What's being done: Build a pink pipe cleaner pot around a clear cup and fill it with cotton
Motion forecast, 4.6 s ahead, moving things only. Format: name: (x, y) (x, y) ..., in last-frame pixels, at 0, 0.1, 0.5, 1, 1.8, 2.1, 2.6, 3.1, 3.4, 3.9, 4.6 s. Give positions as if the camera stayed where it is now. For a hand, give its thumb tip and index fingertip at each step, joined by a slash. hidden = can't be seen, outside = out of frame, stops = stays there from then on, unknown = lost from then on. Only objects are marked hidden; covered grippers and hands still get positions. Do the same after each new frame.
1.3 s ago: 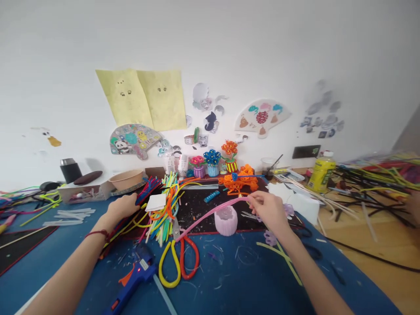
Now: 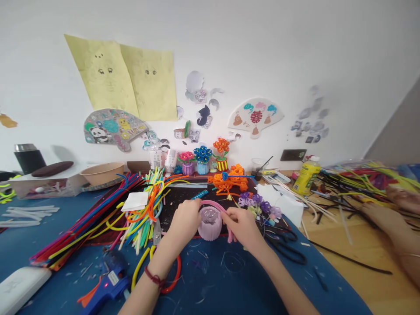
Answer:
pale pink pipe cleaner pot: (209, 224) (209, 224) (209, 224) (217, 197) (221, 200) (211, 223) stops
pink pipe cleaner: (211, 202) (212, 201) (211, 205) (219, 203) (221, 211) (212, 207) (199, 184) (200, 197) (201, 182) (193, 202) (192, 204)
pink pipe cleaner: (214, 205) (214, 204) (214, 207) (220, 205) (222, 214) (215, 209) (200, 186) (201, 200) (223, 230) (226, 248) (226, 248)
left hand: (202, 214)/(198, 209) (203, 212)/(199, 207) (200, 211)/(200, 212) (202, 209)/(208, 194) (201, 215)/(209, 201) (199, 209)/(202, 217) (198, 196)/(197, 202) (204, 204)/(202, 213) (194, 202)/(194, 208) (187, 196)/(186, 201) (179, 196)/(182, 203)
right hand: (221, 213)/(228, 229) (222, 213)/(231, 228) (222, 215)/(227, 230) (233, 212)/(225, 215) (237, 219)/(229, 215) (221, 211)/(225, 228) (218, 185)/(212, 178) (214, 194)/(208, 191) (222, 190)/(220, 204) (216, 201)/(213, 199) (233, 187)/(224, 198)

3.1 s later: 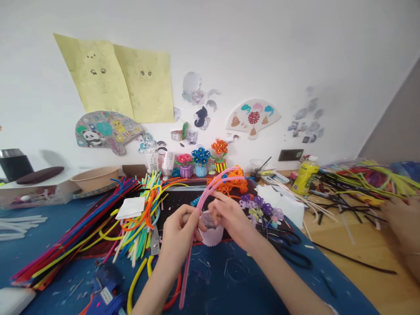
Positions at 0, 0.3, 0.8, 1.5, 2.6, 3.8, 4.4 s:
pink pipe cleaner: (200, 202) (201, 186) (194, 207) (192, 210) (203, 208) (211, 237) (210, 232)
pink pipe cleaner: (201, 205) (225, 237) (230, 256) stops
left hand: (205, 209)/(203, 219) (195, 208)/(194, 214) (187, 202)/(186, 207) (178, 201)/(181, 209) (188, 202)/(188, 201) (202, 212)/(198, 220) (204, 206)/(199, 212)
right hand: (215, 199)/(208, 195) (223, 193)/(221, 208) (218, 205)/(214, 203) (235, 190)/(226, 201) (237, 189)/(235, 197) (220, 212)/(227, 224) (222, 208)/(229, 223)

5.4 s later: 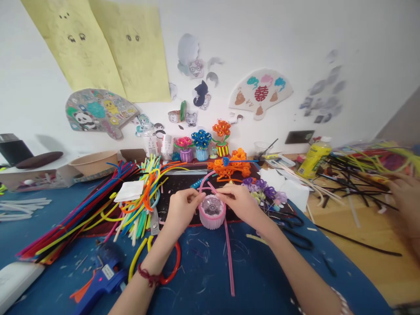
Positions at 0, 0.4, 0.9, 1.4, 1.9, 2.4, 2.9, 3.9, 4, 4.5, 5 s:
pale pink pipe cleaner pot: (212, 212) (212, 212) (212, 212) (212, 212) (211, 210) (202, 235) (202, 240) stops
pink pipe cleaner: (211, 219) (211, 217) (211, 216) (211, 217) (210, 218) (198, 252) (198, 258) (197, 259) (197, 259) (187, 262) (176, 261)
left hand: (205, 194)/(202, 205) (204, 193)/(206, 191) (200, 193)/(205, 188) (205, 192)/(209, 193) (204, 194)/(207, 196) (202, 208)/(206, 210) (200, 215)/(203, 218) (195, 212)/(197, 205) (196, 213)/(197, 212) (185, 227)/(177, 214) (184, 233)/(160, 214)
right hand: (216, 194)/(213, 201) (217, 194)/(211, 200) (219, 195)/(206, 189) (219, 196)/(206, 194) (220, 228)/(206, 198) (202, 267)/(200, 216) (209, 227)/(214, 228) (209, 230)/(214, 229) (210, 229)/(214, 229) (209, 226)/(216, 225) (210, 223)/(217, 224)

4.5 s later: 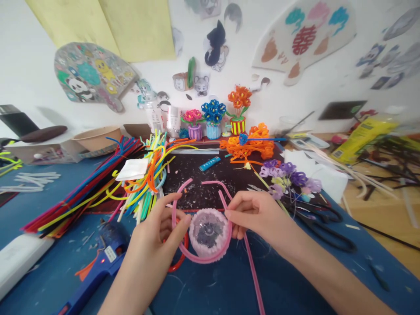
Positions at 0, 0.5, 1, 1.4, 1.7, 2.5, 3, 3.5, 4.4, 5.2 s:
pink pipe cleaner: (194, 258) (180, 260) (196, 248) (203, 254) (204, 252) (205, 254) (206, 255) (207, 256) (208, 262) (209, 265)
left hand: (191, 217)/(182, 199) (190, 229)/(161, 199) (188, 223)/(181, 217) (194, 220)/(196, 212) (195, 219)/(194, 214) (197, 217)/(201, 213) (201, 219)/(204, 215) (204, 221)/(205, 213) (197, 222)/(209, 217) (200, 241)/(204, 216)
right hand: (221, 218)/(230, 216) (223, 215)/(232, 215) (222, 217)/(228, 218) (221, 219)/(224, 221) (220, 217)/(220, 219) (218, 215)/(204, 212) (221, 216)/(203, 212) (223, 216)/(203, 214) (225, 258)/(209, 218) (219, 250)/(225, 212)

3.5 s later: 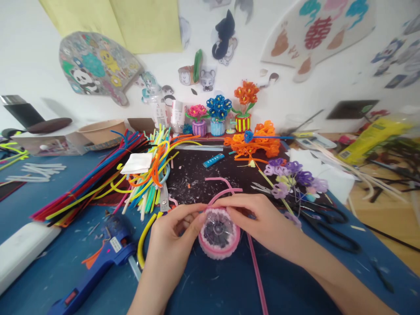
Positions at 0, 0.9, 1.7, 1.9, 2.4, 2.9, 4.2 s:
pale pink pipe cleaner pot: (219, 233) (221, 232) (225, 231) (230, 226) (237, 261) (257, 251) (255, 250)
pink pipe cleaner: (211, 250) (213, 255) (215, 258) (220, 260) (207, 305) (198, 242) (217, 244)
left hand: (209, 216)/(209, 208) (202, 216)/(214, 212) (206, 235)/(210, 211) (199, 241)/(210, 221) (193, 231)/(198, 226) (199, 227)/(203, 219) (214, 272)/(210, 217)
right hand: (228, 212)/(207, 209) (229, 252)/(214, 213) (224, 245)/(232, 207) (228, 238)/(239, 209) (236, 275)/(233, 216) (236, 269)/(223, 208) (234, 269)/(224, 211)

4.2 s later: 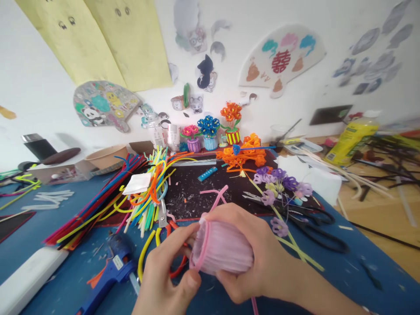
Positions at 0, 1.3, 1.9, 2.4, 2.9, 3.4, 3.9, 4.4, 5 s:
pale pink pipe cleaner pot: (223, 248) (212, 234) (211, 237) (212, 238) (212, 239) stops
pink pipe cleaner: (203, 249) (202, 250) (198, 249) (200, 252) (200, 254) (201, 254) (203, 258) stops
left hand: (198, 272)/(200, 228) (212, 249)/(198, 223) (212, 251)/(197, 220) (191, 235)/(177, 211) (196, 238)/(191, 226) (199, 234)/(199, 227) (202, 226)/(204, 224) (204, 224)/(204, 225) (204, 221)/(204, 229)
right hand: (221, 273)/(205, 220) (216, 257)/(210, 218) (212, 257)/(201, 218) (209, 257)/(203, 222) (213, 261)/(201, 223) (212, 264)/(201, 223) (212, 267)/(204, 224) (211, 269)/(204, 226) (209, 270)/(204, 223)

